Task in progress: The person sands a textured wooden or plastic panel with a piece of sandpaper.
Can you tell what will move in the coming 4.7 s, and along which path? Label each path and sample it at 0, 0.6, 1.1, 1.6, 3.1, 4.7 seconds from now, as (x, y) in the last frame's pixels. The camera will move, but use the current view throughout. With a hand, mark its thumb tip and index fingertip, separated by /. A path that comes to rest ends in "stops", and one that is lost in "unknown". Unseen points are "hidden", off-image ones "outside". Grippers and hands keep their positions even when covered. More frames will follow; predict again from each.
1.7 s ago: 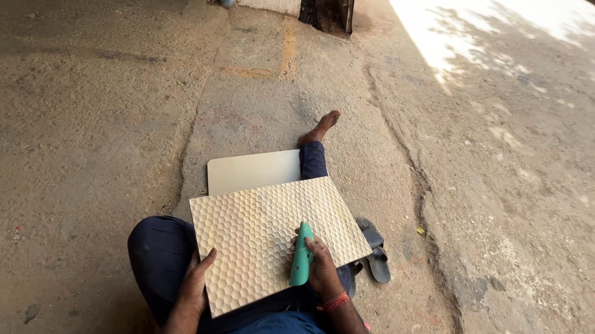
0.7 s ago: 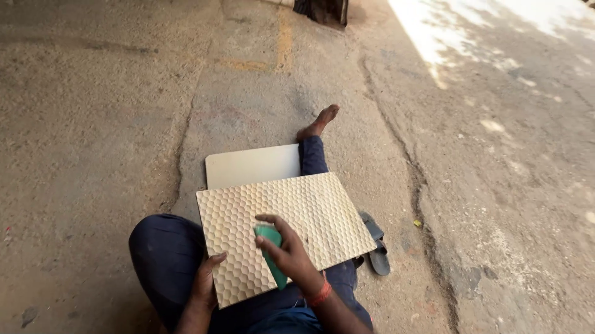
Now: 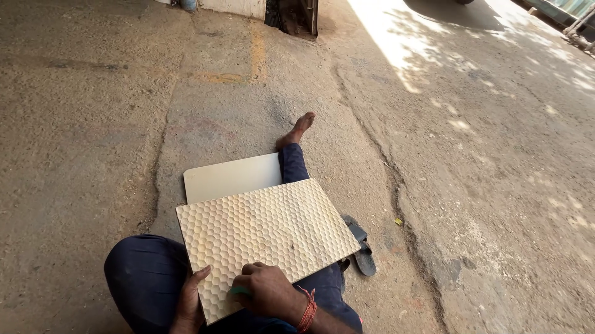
honeycomb-textured panel: (263, 244) (263, 247) (261, 250) (256, 246) (257, 233) (250, 243)
green sandpaper piece: (242, 290) (236, 290) (237, 294) (249, 281) (264, 279) (258, 286)
left hand: (207, 269)/(217, 258) (206, 266)/(218, 257) (202, 276)/(208, 261) (200, 271)/(202, 256) (203, 274)/(201, 250) (209, 291)/(222, 283)
right hand: (242, 299)/(237, 289) (241, 293)/(232, 282) (236, 303)/(231, 289) (243, 293)/(239, 279) (223, 303)/(223, 304) (246, 305)/(245, 303)

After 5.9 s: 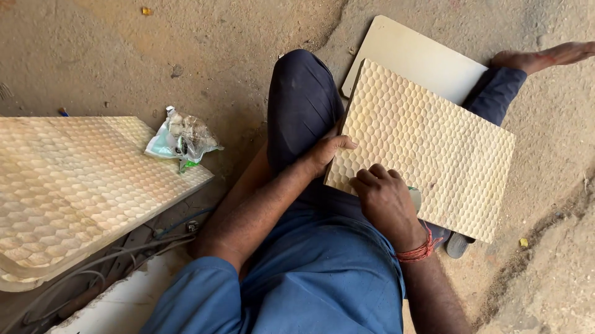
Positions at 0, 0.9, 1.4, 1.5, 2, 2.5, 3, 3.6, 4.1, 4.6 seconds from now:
green sandpaper piece: (413, 198) (413, 190) (414, 190) (416, 190) (420, 190) (406, 192) (422, 194) (402, 215) (404, 200) (404, 199)
left hand: (352, 144)/(359, 120) (353, 143)/(358, 112) (353, 143)/(355, 110) stops
right hand: (359, 192)/(353, 188) (358, 187)/(354, 186) (361, 187)/(354, 186) (364, 190)/(358, 192) (366, 191)/(358, 191) (355, 198)/(353, 195) (368, 194)/(358, 188) (351, 209)/(346, 189) (355, 207)/(347, 186) (357, 207)/(347, 186)

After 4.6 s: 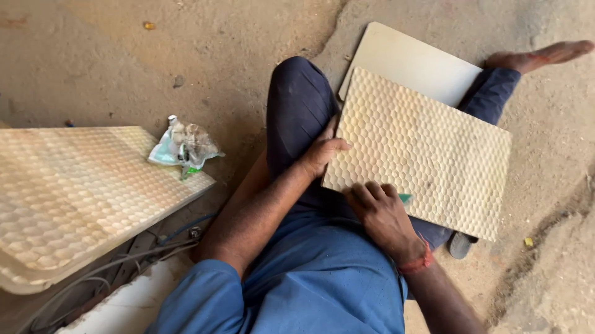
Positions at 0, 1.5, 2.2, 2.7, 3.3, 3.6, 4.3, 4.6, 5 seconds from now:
honeycomb-textured panel: (421, 154) (420, 154) (422, 157) (424, 156) (421, 155) (419, 156) (419, 165) stops
green sandpaper piece: (403, 199) (418, 213) (409, 203) (410, 203) (411, 202) (407, 199) stops
right hand: (357, 208)/(346, 187) (369, 213)/(357, 197) (360, 212)/(351, 193) (361, 214)/(350, 193) (363, 215)/(352, 194) (360, 209)/(350, 189) (357, 217)/(349, 194) stops

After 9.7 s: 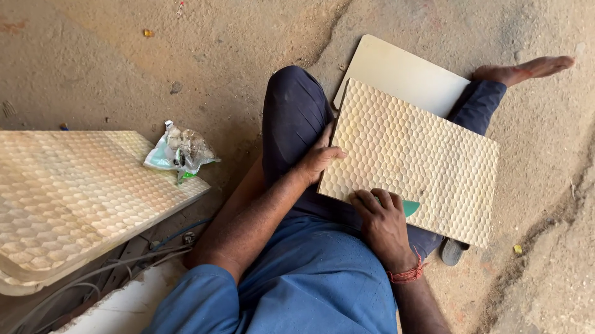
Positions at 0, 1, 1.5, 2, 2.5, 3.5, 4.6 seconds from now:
green sandpaper piece: (409, 207) (409, 207) (407, 200) (406, 193) (405, 195) (405, 194) (409, 203)
right hand: (358, 213)/(351, 194) (358, 213)/(351, 194) (356, 209)/(349, 191) (358, 195)/(350, 181) (356, 202)/(347, 185) (356, 202)/(350, 185) (359, 211)/(351, 192)

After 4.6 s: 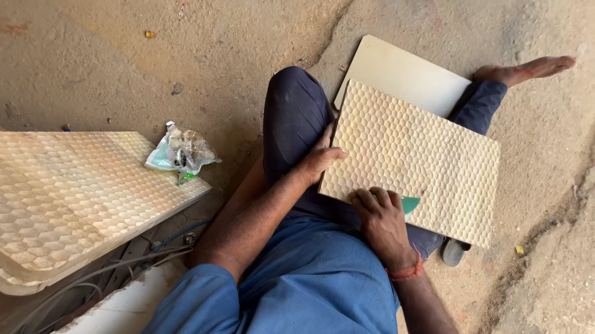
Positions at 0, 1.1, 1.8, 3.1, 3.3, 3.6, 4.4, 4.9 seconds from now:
green sandpaper piece: (409, 204) (416, 207) (411, 211) (411, 213) (413, 209) (424, 216) (376, 230) (376, 232)
right hand: (358, 211)/(351, 192) (370, 214)/(359, 198) (361, 220)/(354, 200) (362, 218)/(354, 202) (365, 215)/(355, 199) (379, 221)/(366, 208) (357, 202)/(366, 200) (357, 203)/(366, 201)

